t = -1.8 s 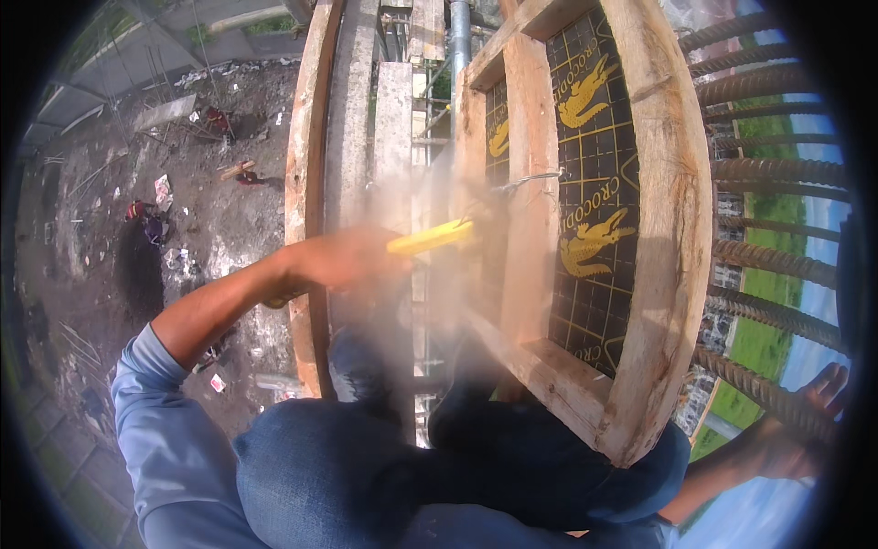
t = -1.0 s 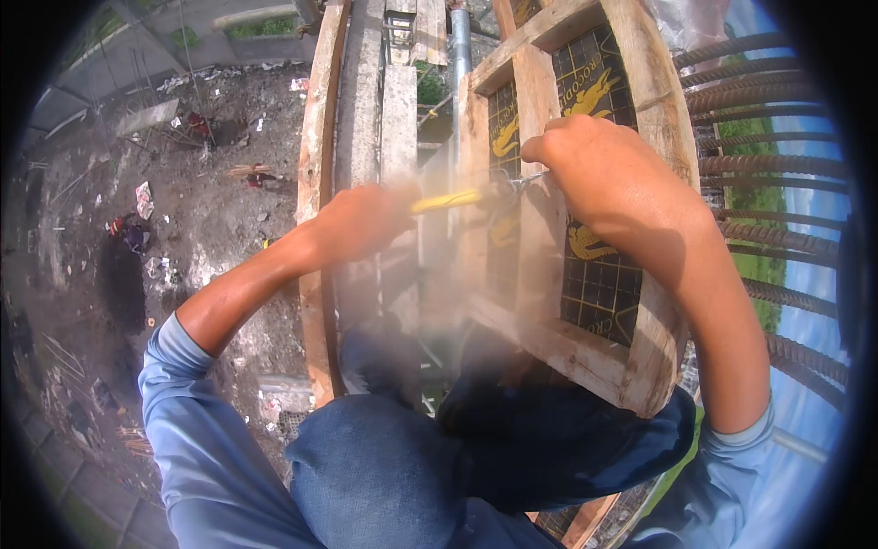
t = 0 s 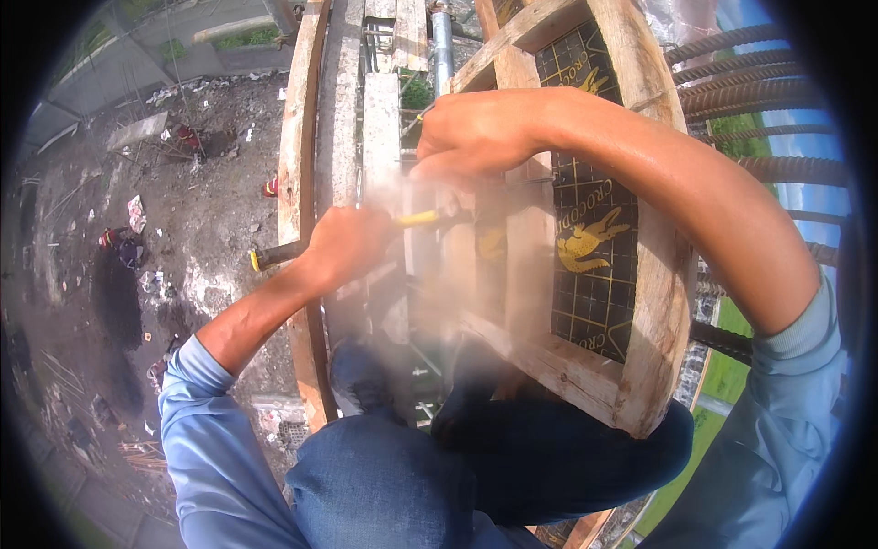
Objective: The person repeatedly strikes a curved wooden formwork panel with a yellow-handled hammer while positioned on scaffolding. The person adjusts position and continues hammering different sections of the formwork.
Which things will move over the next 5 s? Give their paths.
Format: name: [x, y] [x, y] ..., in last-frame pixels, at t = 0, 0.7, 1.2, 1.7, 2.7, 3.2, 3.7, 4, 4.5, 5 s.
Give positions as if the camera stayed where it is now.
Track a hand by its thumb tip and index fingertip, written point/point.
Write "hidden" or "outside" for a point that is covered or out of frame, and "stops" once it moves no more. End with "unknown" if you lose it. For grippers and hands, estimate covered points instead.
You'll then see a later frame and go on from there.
yellow-handled claw hammer: [398, 222] [343, 233] [257, 207] [438, 153] [405, 189] [427, 171] [414, 203] [408, 189] [410, 209] [389, 205]
left hand: [401, 233]/[373, 234] [353, 233]/[354, 253] [263, 209]/[269, 237] [474, 201]/[443, 154] [440, 200]/[427, 201] [456, 193]/[455, 172] [441, 224]/[427, 219] [439, 209]/[423, 209] [446, 227]/[433, 221] [421, 224]/[407, 225]
right hand: [415, 180]/[460, 180] outside/[256, 4] [491, 221]/[464, 174] [462, 208]/[479, 175] [449, 204]/[465, 190] [453, 202]/[475, 181] [454, 203]/[446, 189] [482, 223]/[473, 179] [490, 199]/[449, 213] [494, 180]/[461, 192]

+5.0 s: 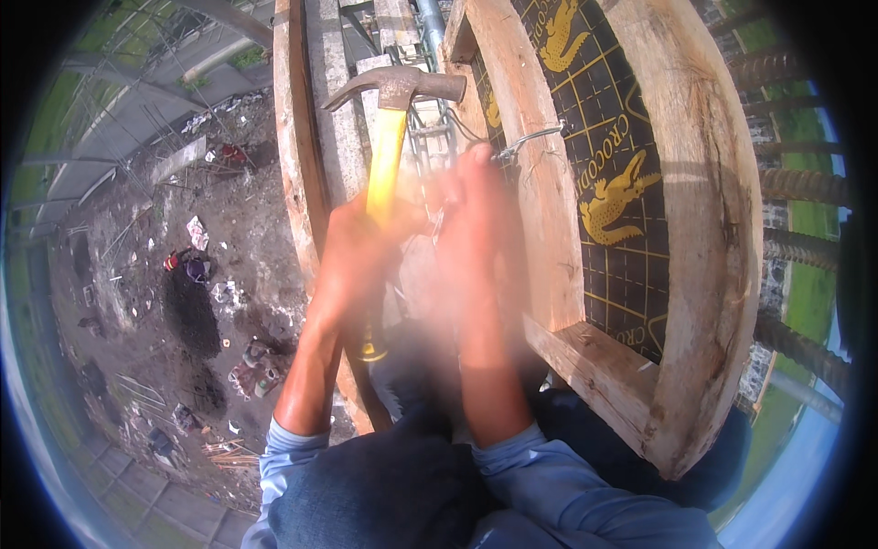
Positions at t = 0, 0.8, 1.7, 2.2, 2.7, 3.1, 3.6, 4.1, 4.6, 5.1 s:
yellow-handled claw hammer: [380, 196] [434, 191] [406, 173] [406, 183] [410, 190] [419, 169] [376, 161] [370, 173] [387, 189] [387, 181]
twisted metal tie wire: [499, 155] [518, 139] [519, 134] [518, 138] [500, 146] [518, 139] [503, 144] [506, 151] [499, 160] [496, 160]
left hand: [418, 210]/[407, 214] [405, 189]/[423, 252] [424, 123]/[389, 202] [414, 140]/[378, 215] [406, 172]/[392, 248] [431, 153]/[396, 219] [407, 107]/[362, 181] [380, 125]/[361, 194] [419, 222]/[371, 214] [404, 218]/[392, 202]
right hand: [482, 145]/[455, 166] [463, 165]/[439, 152] [456, 169]/[435, 149] [454, 171]/[438, 151] [435, 182]/[416, 178] [439, 177]/[418, 154] [445, 176]/[425, 151] [447, 175]/[429, 149] [454, 183]/[451, 155] [450, 180]/[442, 161]

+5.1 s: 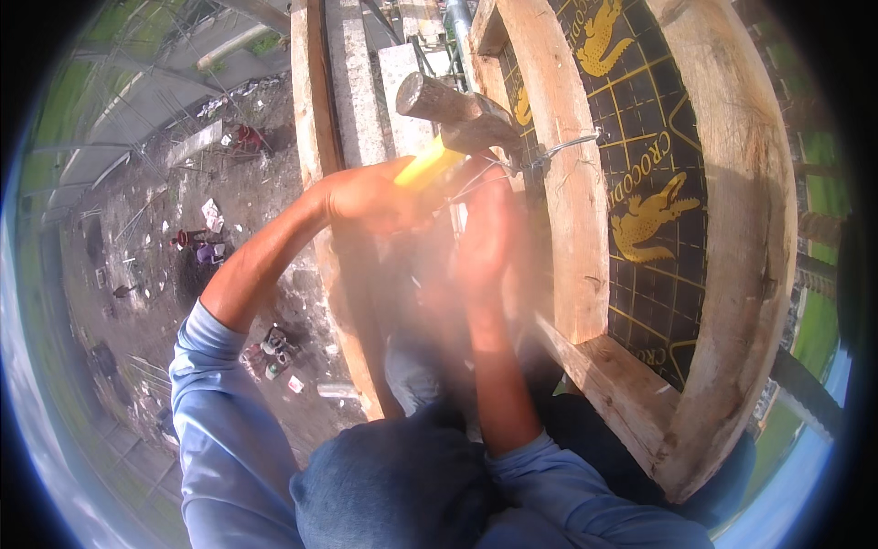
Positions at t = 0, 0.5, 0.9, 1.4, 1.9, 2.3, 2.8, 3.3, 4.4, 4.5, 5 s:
yellow-handled claw hammer: [412, 178] [413, 186] [421, 182] [477, 169] [414, 128] [420, 146] [421, 159] [410, 144] [409, 161] [409, 168] [424, 221]
left hand: [429, 218]/[416, 201] [438, 187]/[433, 203] [411, 144]/[420, 207] [480, 172]/[481, 179] [425, 75]/[423, 146] [446, 102]/[425, 164] [428, 115]/[419, 177] [421, 94]/[411, 158] [424, 118]/[404, 181] [421, 123]/[404, 186] [457, 222]/[443, 229]
right hand: [480, 184]/[471, 162] [510, 181]/[477, 170] [510, 178]/[470, 180] [503, 184]/[475, 171] [510, 178]/[475, 173] [512, 180]/[476, 177] [500, 187]/[471, 174] [488, 189]/[468, 175] [478, 190]/[462, 177] [478, 190]/[461, 176] [490, 186]/[462, 170]

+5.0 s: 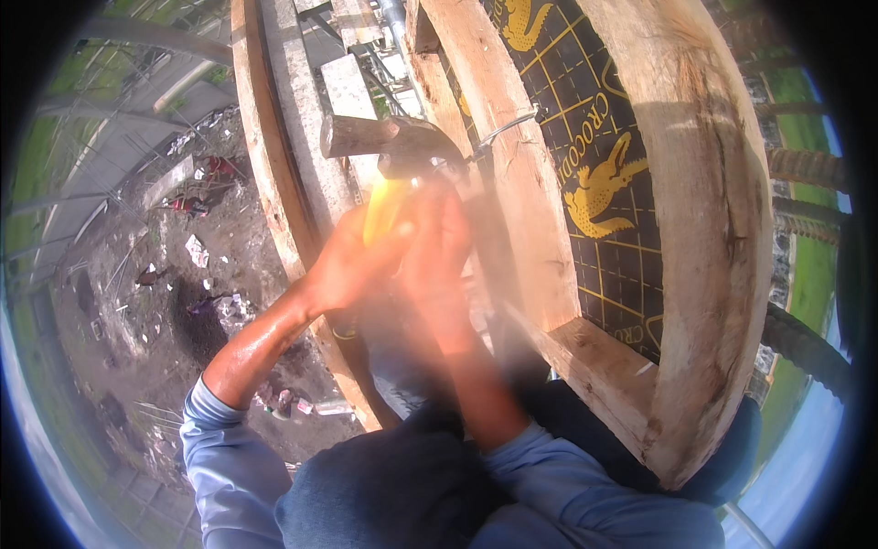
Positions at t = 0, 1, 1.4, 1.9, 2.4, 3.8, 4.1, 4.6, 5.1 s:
yellow-handled claw hammer: [377, 231] [360, 210] [340, 198] [346, 209] [343, 206] [325, 149] [334, 114] [324, 131] [319, 169]
twisted metal tie wire: [472, 156] [469, 148] [475, 145] [476, 145] [477, 141] [462, 144] [470, 139] [471, 141] [480, 134]
left hand: [408, 227]/[398, 235] [337, 207]/[358, 176] [315, 219]/[339, 182] [362, 213]/[367, 182] [363, 215]/[347, 199] [308, 108]/[312, 110] [375, 56]/[355, 43] [324, 116]/[316, 110] [345, 190]/[330, 173]
right hand: [436, 184]/[408, 173] [495, 226]/[421, 166] [402, 188]/[403, 179] [486, 202]/[407, 189] [451, 214]/[391, 237] [461, 160]/[417, 176] [484, 150]/[408, 182] [447, 183]/[425, 148] [455, 168]/[448, 115]

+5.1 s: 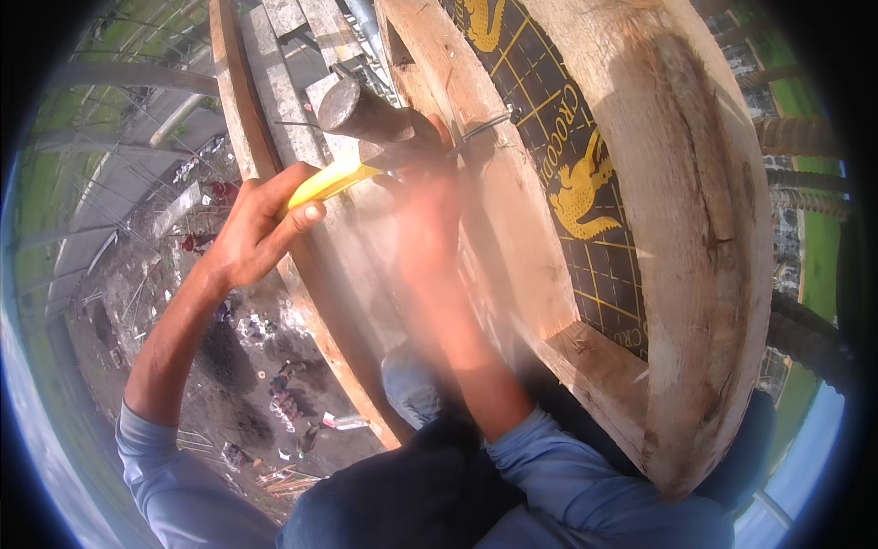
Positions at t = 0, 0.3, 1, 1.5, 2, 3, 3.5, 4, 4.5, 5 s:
yellow-handled claw hammer: [305, 196] [334, 239] [324, 230] [305, 181] [341, 256] [316, 277] [281, 154] [377, 274] [355, 286] [300, 222]
twisted metal tie wire: [460, 143] [454, 150] [447, 156] [445, 149] [452, 145] [459, 145] hidden hidden hidden [448, 147]
left hand: [330, 215]/[317, 198] [346, 239]/[347, 253] [283, 270]/[302, 221] [295, 200]/[286, 179] [372, 272]/[354, 312] [339, 323]/[325, 305] [281, 139]/[239, 130] [414, 298]/[390, 315] [396, 311]/[375, 300] [307, 275]/[291, 186]
right hand: [433, 182]/[428, 126] [384, 207]/[426, 106] [392, 161]/[402, 169] [496, 202]/[406, 186] [414, 156]/[405, 83] [404, 140]/[388, 137] [470, 182]/[423, 171] [449, 229]/[412, 132] [433, 137]/[408, 120] [416, 184]/[397, 176]

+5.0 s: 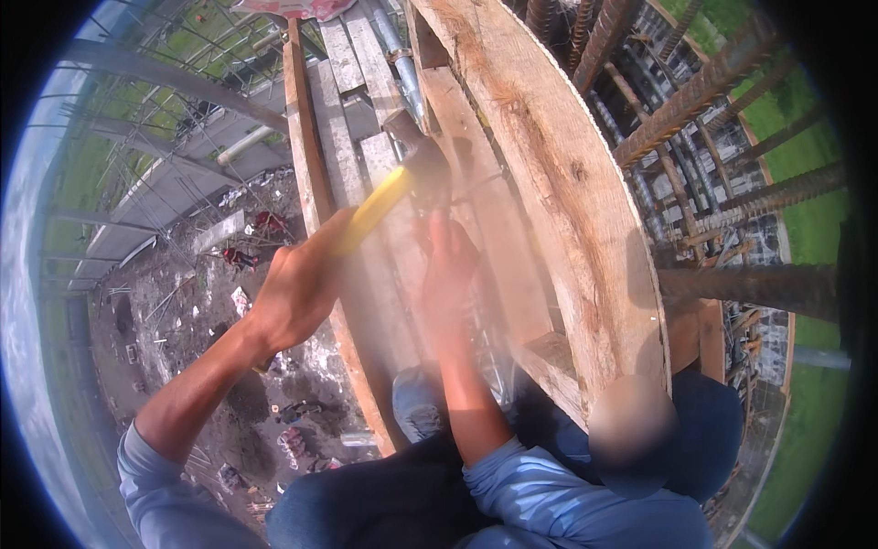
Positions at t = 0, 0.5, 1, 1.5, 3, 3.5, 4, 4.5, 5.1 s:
yellow-handled claw hammer: [350, 233] [375, 265] [358, 263] [360, 200] [377, 265] [361, 245] [350, 170] [369, 135] [385, 281]
left hand: [348, 271]/[347, 209] [382, 301]/[364, 245] [372, 296]/[373, 267] [331, 169]/[328, 173] [368, 278]/[382, 292] [360, 244]/[367, 292] [316, 163]/[320, 156] [360, 127]/[343, 111] [409, 309]/[399, 317]
right hand: [433, 220]/[422, 215] [420, 216]/[413, 224] [410, 186]/[424, 183] [431, 177]/[438, 160] [436, 231]/[408, 229] [441, 199]/[423, 156] [449, 180]/[419, 186] [483, 228]/[436, 215] [416, 212]/[427, 156]

